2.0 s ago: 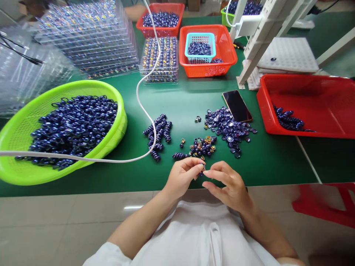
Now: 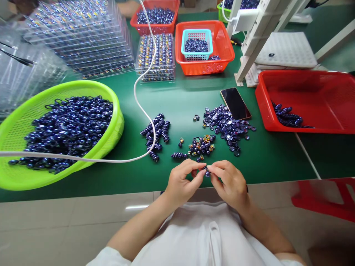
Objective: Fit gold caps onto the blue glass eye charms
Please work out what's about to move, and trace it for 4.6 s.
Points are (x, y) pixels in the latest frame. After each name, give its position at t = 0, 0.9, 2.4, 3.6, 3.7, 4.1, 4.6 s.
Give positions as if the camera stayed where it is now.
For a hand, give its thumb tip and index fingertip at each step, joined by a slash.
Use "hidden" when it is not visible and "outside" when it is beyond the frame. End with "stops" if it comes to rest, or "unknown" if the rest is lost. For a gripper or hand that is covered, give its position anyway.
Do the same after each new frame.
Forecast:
blue eye charm with gold cap: (207, 173) (208, 175) (202, 167) (208, 168) (209, 168) (208, 172) (209, 169)
left hand: (203, 172)/(208, 167) (205, 173)/(209, 170) (203, 164)/(203, 160) (204, 170)/(210, 163) (205, 171)/(211, 164) (206, 172)/(210, 169) (208, 174)/(208, 167)

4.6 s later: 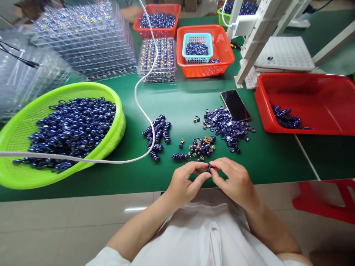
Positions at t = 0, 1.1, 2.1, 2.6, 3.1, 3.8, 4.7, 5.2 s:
blue eye charm with gold cap: (209, 169) (206, 178) (207, 179) (193, 178) (41, 133) hidden hidden hidden
left hand: (208, 174)/(208, 168) (207, 172)/(204, 177) (212, 189)/(215, 174) (198, 189)/(198, 171) (59, 135)/(41, 124) (208, 171)/(207, 166) (205, 178)/(210, 173) (180, 163)/(180, 151)
right hand: (215, 169)/(209, 166) (209, 176)/(205, 171) (208, 183)/(205, 180) (194, 183)/(188, 177) (205, 161)/(197, 157) (208, 169)/(210, 167) (209, 172)/(207, 175) (212, 171)/(214, 176)

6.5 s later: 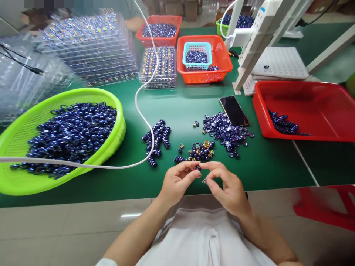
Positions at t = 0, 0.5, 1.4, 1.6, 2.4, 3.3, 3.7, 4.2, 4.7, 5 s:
blue eye charm with gold cap: (205, 180) (203, 175) (199, 175) (197, 174) (203, 172) (205, 177) (208, 175) (208, 177) (205, 176) (205, 175)
left hand: (200, 172)/(200, 165) (202, 178)/(208, 169) (199, 171)/(200, 167) (199, 171)/(199, 169) (205, 174)/(206, 168) (207, 174)/(207, 173) (206, 173)/(206, 171) (208, 174)/(209, 170) (205, 173)/(207, 168) (204, 173)/(208, 169)
right hand: (209, 180)/(208, 182) (207, 173)/(209, 177) (203, 171)/(204, 175) (209, 171)/(208, 174) (208, 173)/(205, 174) (211, 185)/(201, 185) (215, 177)/(212, 175) (215, 178)/(211, 176) (212, 176)/(207, 172) (212, 175)/(207, 171)

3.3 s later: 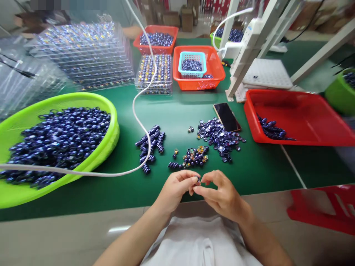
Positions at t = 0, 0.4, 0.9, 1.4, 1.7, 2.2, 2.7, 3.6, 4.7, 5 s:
blue eye charm with gold cap: (198, 183) (201, 180) (200, 182) (198, 181) (198, 180) (201, 184) (201, 183) (194, 175) (193, 178) (196, 179)
left hand: (199, 180)/(199, 179) (199, 179)/(199, 177) (200, 180)/(202, 176) (198, 179)/(200, 174) (196, 179)/(200, 175) (198, 183)/(202, 178) (199, 183)/(205, 179) (195, 173)/(198, 172) (194, 177)/(193, 171) (193, 179)/(196, 172)
right hand: (204, 191)/(193, 191) (208, 183)/(204, 181) (207, 184)/(203, 181) (205, 182)/(200, 178) (205, 180)/(199, 177) (205, 180)/(201, 181) (204, 179)/(202, 181) (208, 177)/(207, 179) (198, 180)/(197, 176) (199, 178)/(197, 176)

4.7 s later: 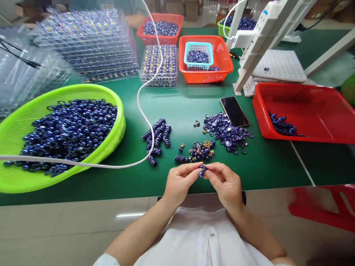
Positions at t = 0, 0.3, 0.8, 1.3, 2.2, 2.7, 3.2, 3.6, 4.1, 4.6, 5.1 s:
blue eye charm with gold cap: (202, 171) (205, 172) (208, 175) (207, 178) (205, 178) (207, 176) (201, 181) (179, 183) hidden hidden hidden
blue eye charm with gold cap: hidden hidden hidden hidden hidden hidden hidden hidden (209, 154) (208, 171) (210, 181)
left hand: (203, 170)/(202, 164) (202, 172)/(205, 165) (204, 177)/(208, 171) (203, 177)/(207, 172) (207, 172)/(206, 177) (212, 184)/(210, 169) (204, 186)/(206, 177) (179, 185)/(180, 169) (98, 134)/(84, 119) (203, 174)/(205, 164) (208, 180)/(206, 176)
right hand: (207, 173)/(206, 169) (208, 171)/(206, 169) (207, 174)/(206, 167) (207, 174)/(203, 169) (209, 175)/(207, 168) (208, 179)/(206, 179) (201, 184)/(200, 184) (188, 186)/(180, 175) (209, 157)/(209, 153) (212, 169)/(211, 169) (212, 179)/(208, 172)

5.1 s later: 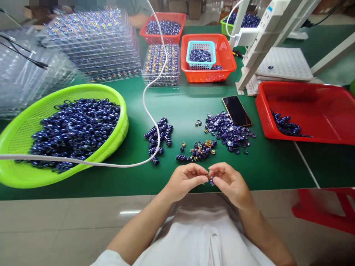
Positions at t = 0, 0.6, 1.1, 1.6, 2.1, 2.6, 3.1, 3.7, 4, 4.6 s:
blue eye charm with gold cap: (211, 181) (207, 177) (207, 179) (206, 178) (199, 178) (206, 171) (205, 175) (205, 175) (204, 173) (200, 176)
small blue glass bead: hidden hidden hidden (171, 159) (198, 164) (202, 170) hidden hidden hidden hidden
left hand: (209, 179)/(207, 176) (208, 179)/(205, 175) (190, 171)/(190, 165) (173, 161)/(178, 155) (199, 168)/(197, 163) (202, 175)/(204, 167) (203, 178)/(211, 170) (203, 178)/(212, 171) (204, 176)/(208, 168) (202, 172)/(202, 170)
right hand: (213, 179)/(209, 172) (211, 181)/(208, 179) (213, 180)/(212, 182) (211, 179)/(211, 181) (204, 180)/(201, 181) (212, 173)/(211, 176) (209, 175)/(212, 180) (208, 174)/(211, 177) (206, 173)/(210, 176) (209, 177)/(208, 176)

